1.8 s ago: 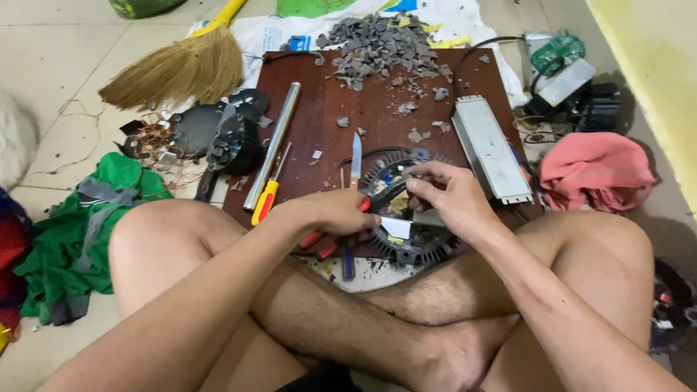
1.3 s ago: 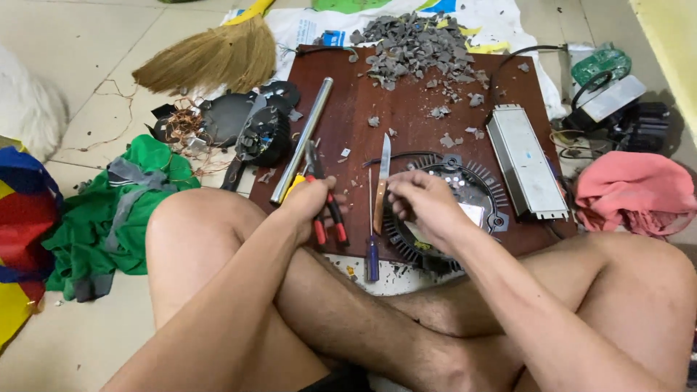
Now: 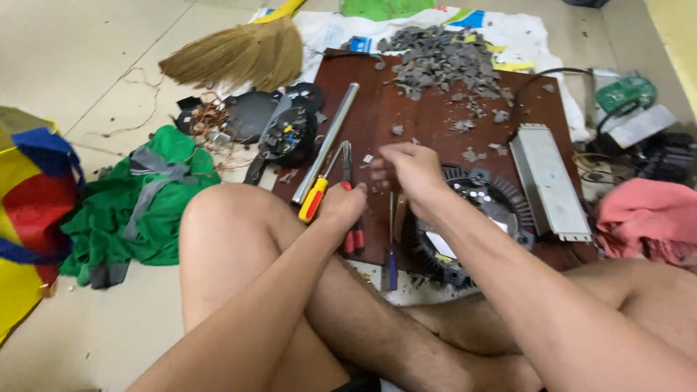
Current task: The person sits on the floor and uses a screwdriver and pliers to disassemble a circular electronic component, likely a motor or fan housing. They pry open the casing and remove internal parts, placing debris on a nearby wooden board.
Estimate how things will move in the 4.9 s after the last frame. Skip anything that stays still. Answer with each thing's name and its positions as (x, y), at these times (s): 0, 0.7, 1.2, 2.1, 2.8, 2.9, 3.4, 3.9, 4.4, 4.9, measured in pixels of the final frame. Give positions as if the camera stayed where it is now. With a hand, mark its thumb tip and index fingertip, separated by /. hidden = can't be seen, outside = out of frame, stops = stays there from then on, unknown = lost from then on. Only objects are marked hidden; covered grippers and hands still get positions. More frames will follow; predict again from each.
red and black pliers: (350, 201) (393, 191) (413, 189) (420, 237) (397, 216) (397, 215) (401, 219) (400, 205) (398, 216) (402, 225)
large round finned housing: (468, 226) (466, 226) (471, 241) stops
left hand: (369, 187)/(363, 197) (417, 204)/(405, 187) (425, 200)/(422, 197) (432, 230)/(420, 234) (407, 232)/(402, 224) (413, 223)/(401, 218) (418, 211)/(404, 202) (414, 209)/(406, 201) (416, 226)/(403, 216) (424, 228)/(412, 227)
right hand: (382, 151)/(382, 150) (504, 208)/(521, 198) (505, 210)/(516, 199) (503, 207)/(506, 200) (505, 212)/(515, 203) stops

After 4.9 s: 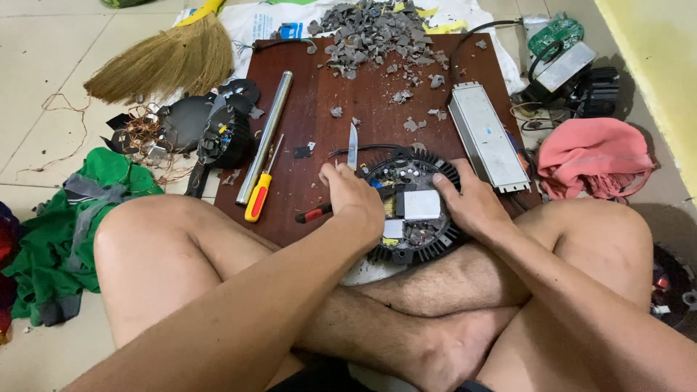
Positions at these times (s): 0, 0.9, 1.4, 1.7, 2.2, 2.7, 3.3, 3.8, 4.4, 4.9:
red and black pliers: (343, 205) (393, 218) (325, 202) (333, 175) (341, 162) (347, 166) (340, 201) (342, 208) (347, 207) (350, 207)
left hand: (362, 203)/(355, 206) (406, 196)/(409, 201) (339, 197)/(335, 190) (343, 176)/(342, 170) (348, 170)/(355, 153) (360, 169)/(354, 168) (338, 210)/(331, 208) (338, 218)/(333, 216) (342, 222)/(338, 214) (344, 225)/(340, 217)
right hand: (434, 176)/(446, 162) (435, 173)/(446, 160) (431, 173)/(442, 161) (430, 174)/(444, 161) (430, 173)/(444, 161) (433, 174)/(444, 163) (431, 174)/(445, 163) (379, 195)/(389, 145) (395, 198)/(394, 144) (393, 193)/(389, 146)

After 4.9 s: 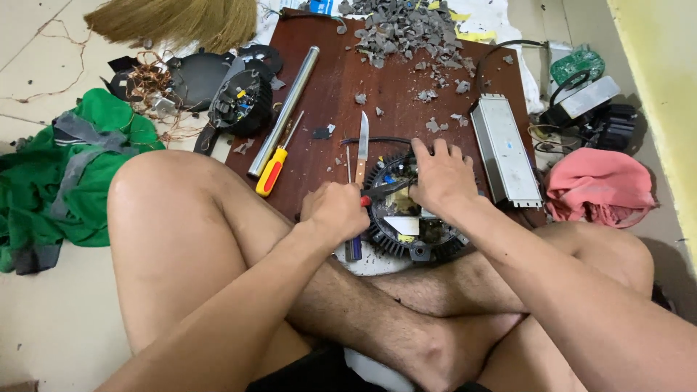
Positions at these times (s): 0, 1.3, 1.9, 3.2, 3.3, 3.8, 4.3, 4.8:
red and black pliers: (368, 197) (361, 176) (361, 175) (364, 175) (362, 174) (344, 154) (280, 161) (282, 163)
left hand: (361, 214)/(354, 206) (380, 184)/(367, 179) (372, 180)/(359, 175) (358, 183)/(354, 169) (360, 182)/(358, 172) (348, 167)/(342, 163) (271, 131)/(279, 136) (276, 129)/(286, 139)
right hand: (412, 191)/(416, 143) (459, 172)/(460, 177) (459, 173)/(462, 172) (455, 167)/(456, 161) (466, 165)/(468, 154) (417, 168)/(419, 158) (267, 97)/(265, 104) (373, 137)/(369, 128)

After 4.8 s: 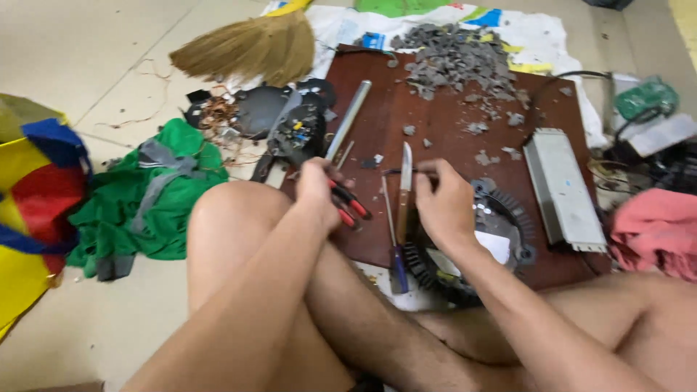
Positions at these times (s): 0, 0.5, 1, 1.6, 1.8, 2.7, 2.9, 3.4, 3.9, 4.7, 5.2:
red and black pliers: (332, 193) (311, 175) (316, 184) (314, 183) (317, 176) hidden hidden (418, 225) (503, 150) (396, 237) (408, 241)
large round finned housing: (472, 240) (472, 240) (472, 240) (472, 240) (468, 238) (465, 202) (467, 198) (446, 188) (442, 197) (446, 188) (448, 192)
small black housing with colored components: (298, 133) (304, 127) (338, 139) (325, 134) stops
shiny metal tube: (343, 131) (343, 131) (364, 147) (379, 152) stops
yellow and red screwdriver: (343, 159) (343, 159) (368, 196) (389, 195) stops
left hand: (329, 161)/(338, 170) (304, 143)/(305, 156) (327, 163)/(320, 162) (313, 144)/(305, 156) (319, 149)/(318, 151) (422, 205)/(403, 185) (469, 215)/(429, 189) (441, 207)/(428, 201) (533, 146)/(523, 127) (403, 235)/(406, 215) (417, 253)/(422, 239)
right hand: (425, 174)/(420, 164) (422, 217)/(419, 209) (421, 224)/(419, 220) (464, 232)/(485, 209) (461, 254)/(527, 218) (456, 210)/(525, 185) (465, 235)/(527, 190) (446, 198)/(506, 165) (465, 172)/(487, 157) (460, 216)/(512, 185) (474, 219)/(509, 194)

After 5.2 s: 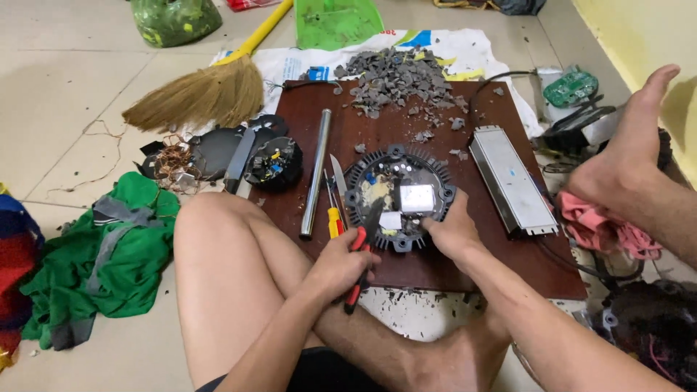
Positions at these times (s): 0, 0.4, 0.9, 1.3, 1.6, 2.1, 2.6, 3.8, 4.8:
red and black pliers: (363, 248) (342, 243) (354, 215) (360, 214) (358, 209) (353, 203) (347, 208) (347, 208) (356, 202)
large round finned housing: (400, 197) (428, 219) (437, 226) stops
yellow and red screwdriver: (334, 213) (334, 213) (334, 213) (334, 213) (334, 213) (334, 194) stops
left hand: (373, 259)/(378, 245) (357, 237)/(353, 230) (369, 223)/(352, 202) (364, 237)/(347, 203) (362, 225)/(347, 197) (358, 215)/(350, 207) (374, 253)/(363, 242) (364, 252)/(362, 239) (350, 224)/(334, 205)
right hand: (426, 218)/(456, 190) (460, 236)/(488, 205) (462, 242)/(494, 216) (463, 230)/(498, 211) (459, 226)/(499, 211) (442, 228)/(480, 186) (410, 210)/(424, 176) (413, 194)/(414, 178) (471, 207)/(498, 192)

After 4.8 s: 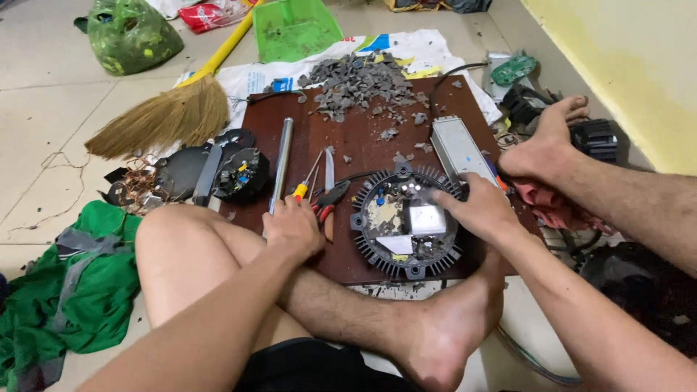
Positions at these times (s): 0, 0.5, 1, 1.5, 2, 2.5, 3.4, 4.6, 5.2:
red and black pliers: (325, 204) (360, 246) (363, 236) (359, 235) (367, 237) (347, 211) (342, 219) (309, 226) (313, 238)
large round finned housing: (407, 220) (407, 224) (410, 224) (402, 227) (402, 226) (397, 231) (399, 238) stops
left hand: (321, 226)/(304, 209) (372, 247)/(378, 245) (378, 233)/(374, 233) (380, 232)/(368, 233) (384, 229)/(378, 238) (336, 213)/(338, 201) (333, 248)/(347, 242) (317, 236)/(325, 227) (326, 238)/(329, 227)
right hand: (432, 193)/(458, 176) (421, 204)/(459, 198) (422, 208)/(439, 194) (460, 151)/(472, 137) (466, 141)/(476, 134) (471, 134)/(478, 131) (385, 201)/(387, 188) (359, 211)/(360, 213) (257, 139)/(275, 141)

